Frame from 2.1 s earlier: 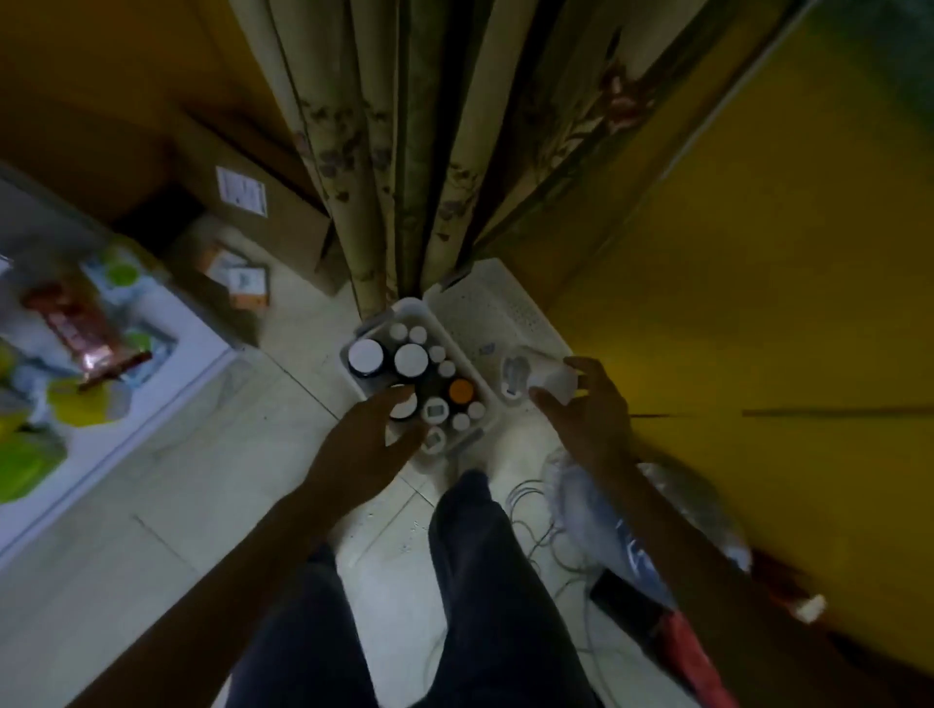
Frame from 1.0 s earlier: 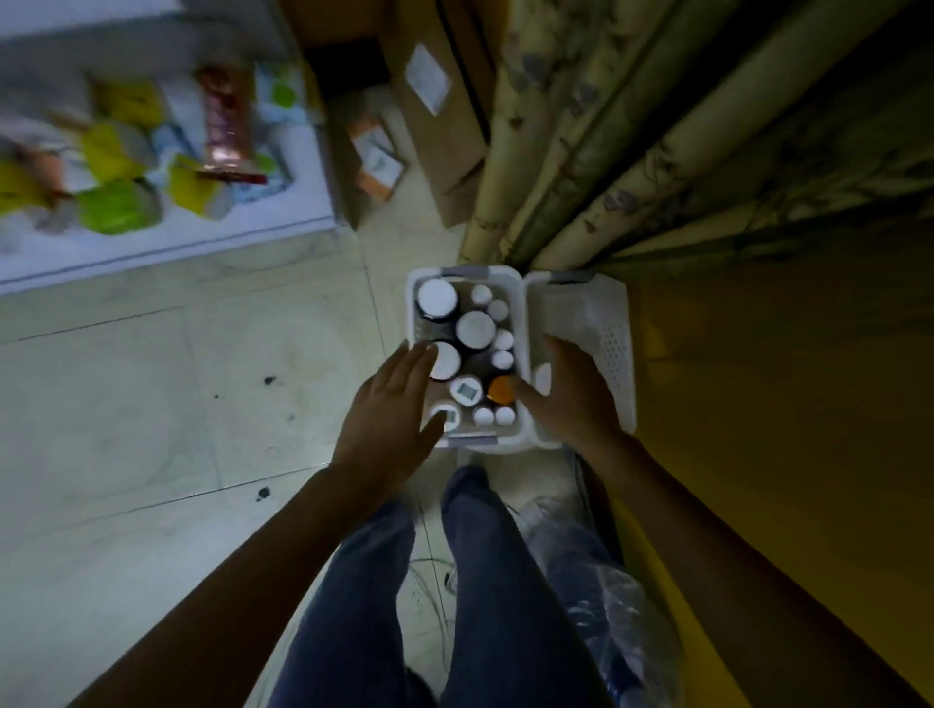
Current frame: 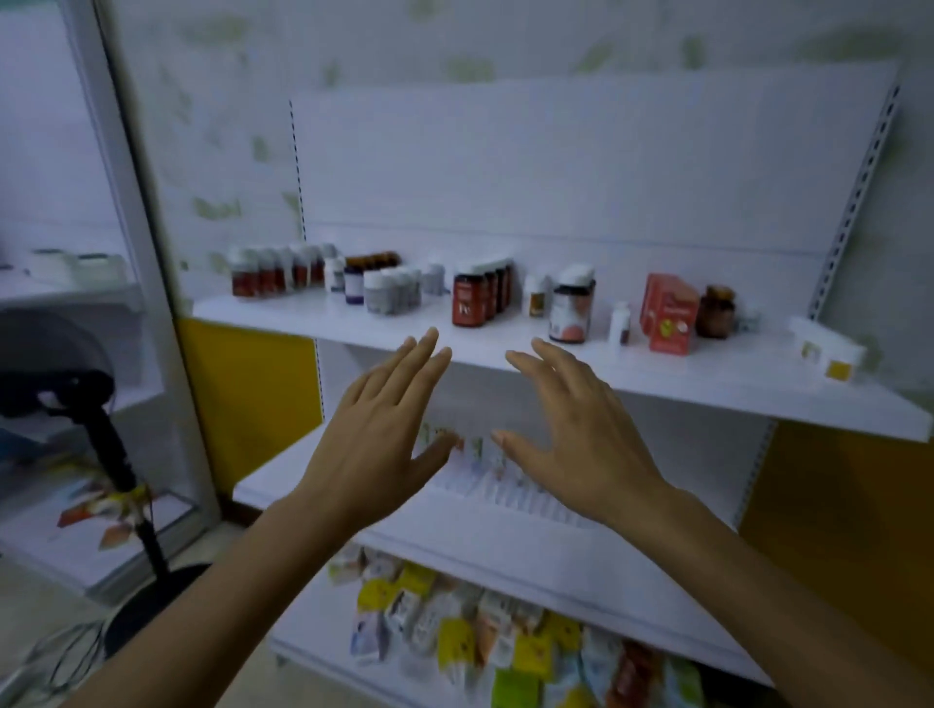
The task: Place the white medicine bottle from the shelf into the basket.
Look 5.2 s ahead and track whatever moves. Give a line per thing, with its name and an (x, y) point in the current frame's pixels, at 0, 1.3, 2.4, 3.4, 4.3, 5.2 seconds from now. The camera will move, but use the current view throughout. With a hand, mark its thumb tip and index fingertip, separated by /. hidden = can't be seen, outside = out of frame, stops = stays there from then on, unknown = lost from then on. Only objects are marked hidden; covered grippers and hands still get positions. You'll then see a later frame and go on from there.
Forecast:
white medicine bottle: hidden (416, 266) (290, 276) (289, 272) (293, 278) (380, 233)
left hand: (456, 435)/(444, 348) (354, 226)/(370, 216) (297, 288)/(305, 260) (285, 278)/(302, 262) (292, 276)/(310, 262) (311, 300)/(328, 278)
right hand: (491, 428)/(505, 344) (406, 253)/(430, 247) (305, 286)/(311, 267) (299, 285)/(315, 267) (296, 295)/(312, 275) (370, 223)/(391, 208)

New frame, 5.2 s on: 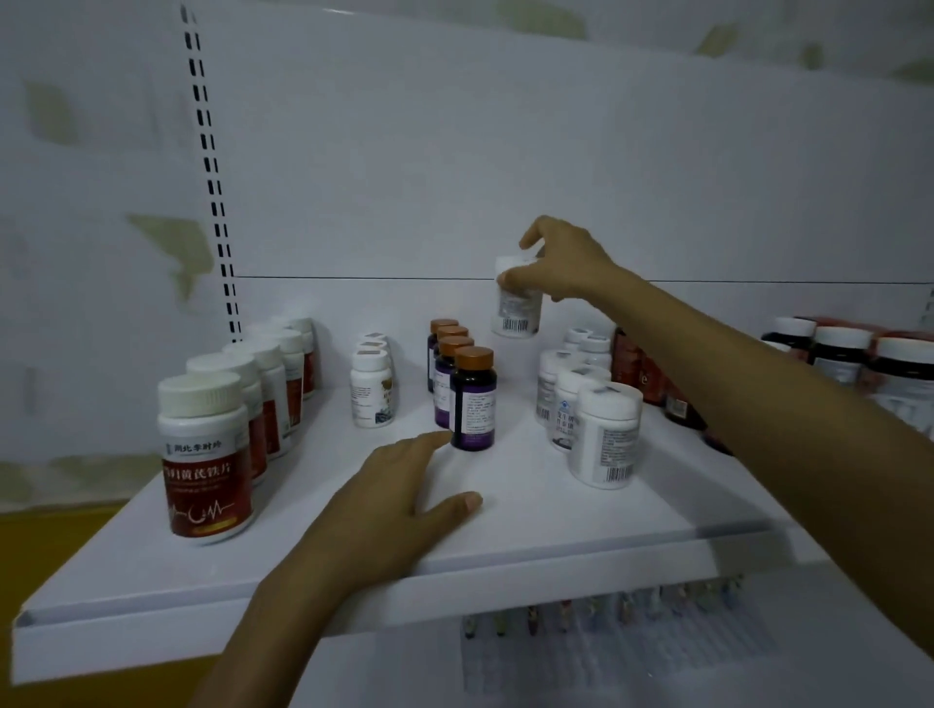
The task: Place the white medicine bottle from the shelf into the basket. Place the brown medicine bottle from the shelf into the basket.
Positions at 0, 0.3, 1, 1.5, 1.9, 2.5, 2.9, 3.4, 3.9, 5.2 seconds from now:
white medicine bottle: (518, 296) (538, 350) (537, 361) (535, 377) stops
brown bottle with purple label and copper cap: (473, 400) (473, 400) (471, 408) (443, 436) (466, 437) (457, 443) (460, 445) (460, 449) (466, 449) (464, 406)
left hand: (482, 491)/(460, 415) (476, 486)/(458, 418) (462, 470)/(453, 424) (442, 466)/(442, 416) (438, 427)/(421, 383) (416, 430)/(414, 381) (442, 460)/(428, 397) (439, 472)/(426, 414) (441, 470)/(428, 425) (449, 456)/(429, 401)
right hand: (500, 278)/(522, 246) (525, 336)/(535, 322) (439, 350)/(474, 326) (482, 402)/(491, 380) (477, 437)/(479, 407) (461, 488)/(479, 406) (462, 476)/(471, 409) (462, 479)/(464, 412) (457, 481)/(475, 389) (432, 311)/(474, 323)

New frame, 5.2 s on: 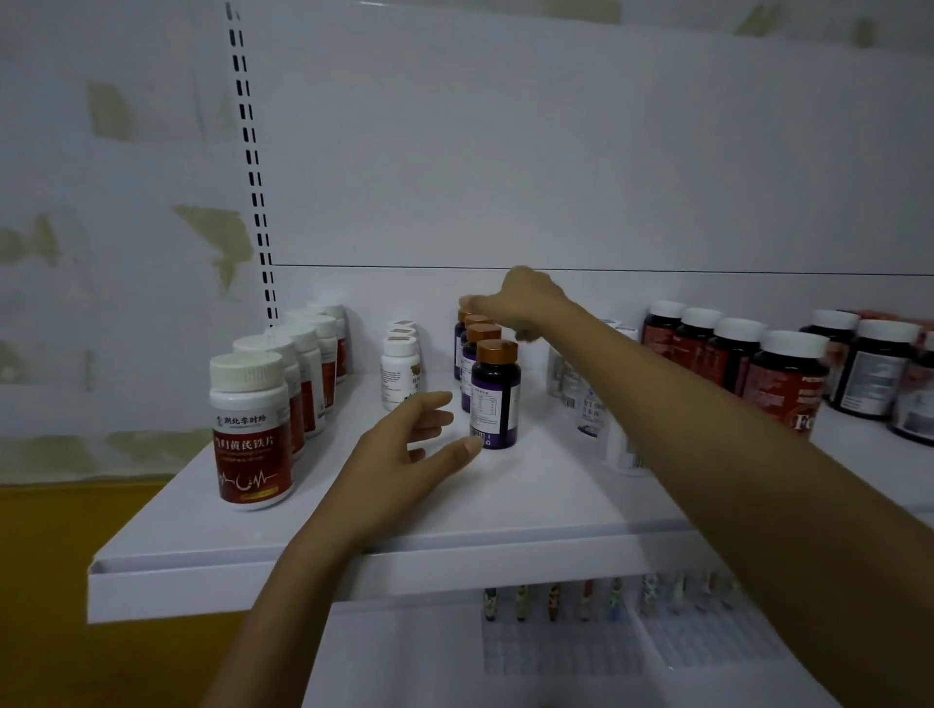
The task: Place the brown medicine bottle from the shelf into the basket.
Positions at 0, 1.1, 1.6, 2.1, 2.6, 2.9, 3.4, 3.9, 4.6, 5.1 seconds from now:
brown bottle with purple label and copper cap: (479, 362) (450, 439) (465, 416) (480, 421) (486, 425) (485, 418) (473, 418) (475, 356) (482, 352) (482, 349)
left hand: (478, 436)/(458, 384) (436, 406)/(449, 414) (430, 398)/(443, 380) (447, 437)/(441, 394) (456, 416)/(458, 386) (456, 442)/(450, 384) (444, 431)/(440, 389) (469, 446)/(431, 363) (505, 408)/(475, 392) (506, 396)/(473, 354)
right hand: (462, 298)/(502, 311) (482, 408)/(456, 422) (486, 439)/(470, 388) (493, 442)/(486, 385) (490, 464)/(494, 393) (499, 439)/(492, 387) (491, 444)/(490, 382) (484, 360)/(498, 320) (462, 336)/(487, 333) (466, 301)/(506, 308)

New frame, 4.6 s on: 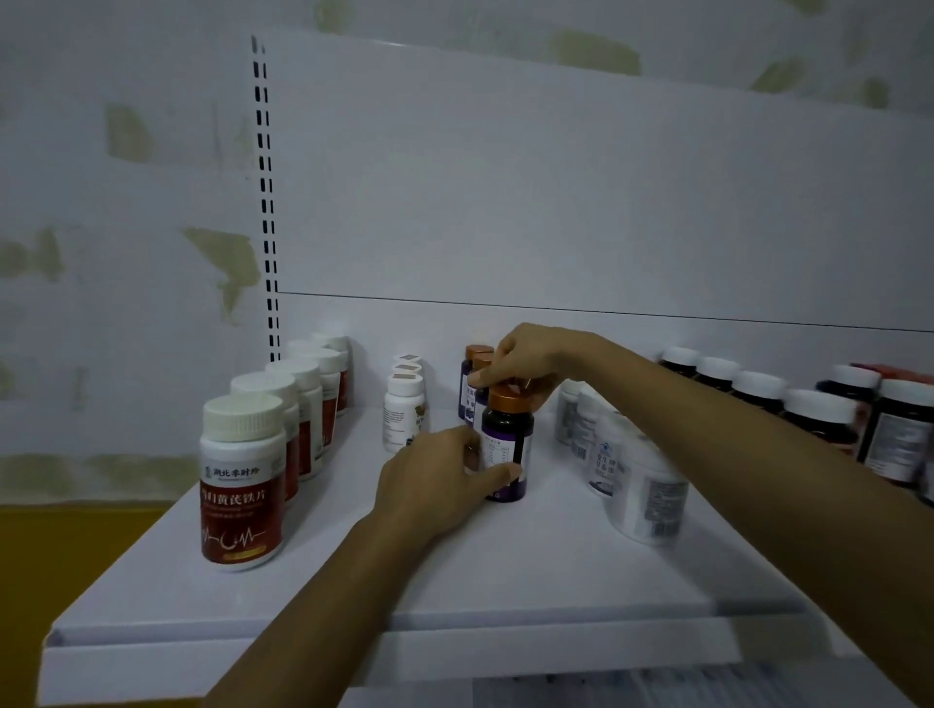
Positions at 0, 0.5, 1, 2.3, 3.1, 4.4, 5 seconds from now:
brown bottle with purple label and copper cap: (480, 374) (480, 374) (485, 358) (495, 506) (485, 504) (503, 516) hidden
left hand: (515, 461)/(482, 439) (516, 448)/(482, 398) (515, 440)/(468, 394) (471, 497)/(454, 449) (462, 509)/(458, 469) (502, 527)/(508, 434) unknown
right hand: (471, 379)/(496, 376) (476, 340)/(516, 348) (486, 323)/(503, 331) (489, 495)/(475, 454) (479, 523)/(473, 462) (530, 524)/(541, 466) unknown

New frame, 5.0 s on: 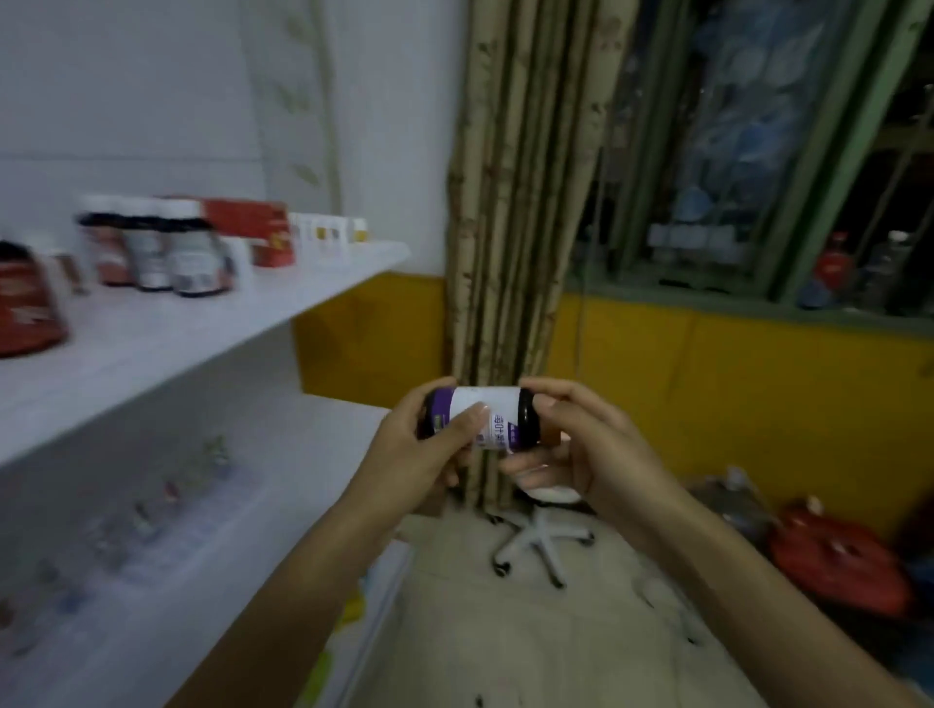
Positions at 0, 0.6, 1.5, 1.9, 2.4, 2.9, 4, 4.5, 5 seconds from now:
brown bottle with purple label and copper cap: (486, 418) (604, 535) (582, 392) (565, 402) (555, 433) hidden hidden hidden hidden
left hand: (484, 406)/(465, 379) (599, 516)/(589, 524) (550, 412)/(536, 405) (561, 410)/(541, 410) (572, 431)/(549, 428) (576, 435)/(544, 423) (424, 450)/(389, 375) outside outside
right hand: (533, 401)/(514, 386) (631, 546)/(623, 533) (589, 395)/(589, 387) (566, 400)/(564, 401) (556, 435)/(546, 432) (564, 411)/(547, 404) (433, 432)/(390, 374) outside outside

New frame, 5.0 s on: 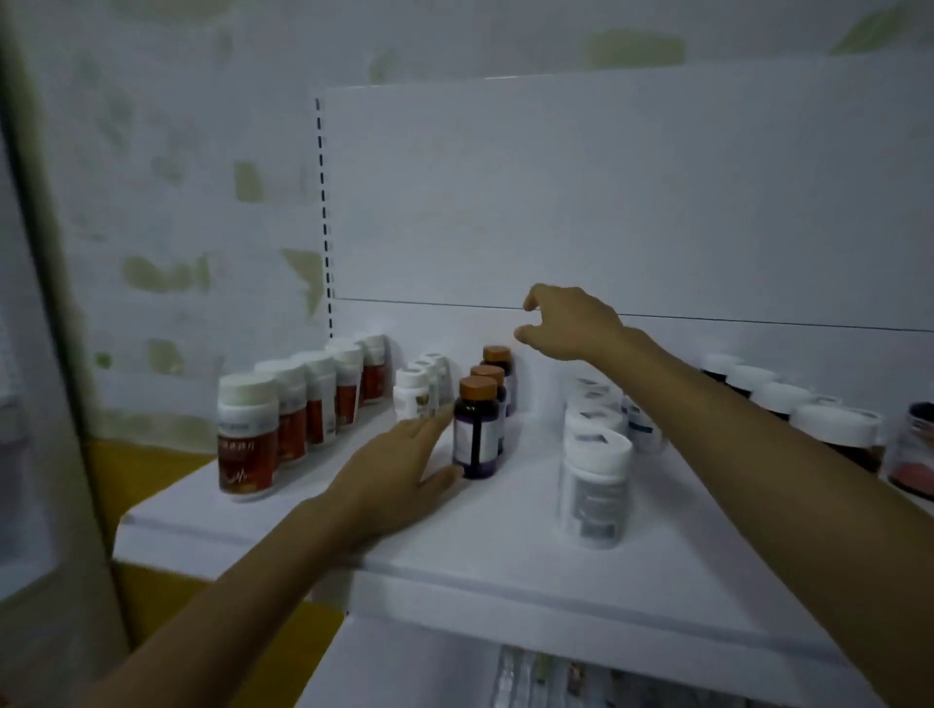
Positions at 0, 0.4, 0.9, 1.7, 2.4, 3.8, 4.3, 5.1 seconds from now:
brown bottle with purple label and copper cap: (498, 372) (489, 381) (461, 302) (421, 475) (416, 475) (411, 470) (630, 689) hidden
left hand: (464, 467)/(460, 396) (442, 432)/(438, 377) (439, 403)/(399, 335) (399, 515)/(408, 452) (392, 510)/(404, 450) (389, 503)/(395, 422) outside/(617, 613) unknown
right hand: (519, 331)/(529, 307) (469, 343)/(502, 334) (452, 294)/(476, 278) (426, 453)/(430, 439) (425, 456)/(420, 443) (388, 501)/(407, 442) outside/(637, 658) unknown

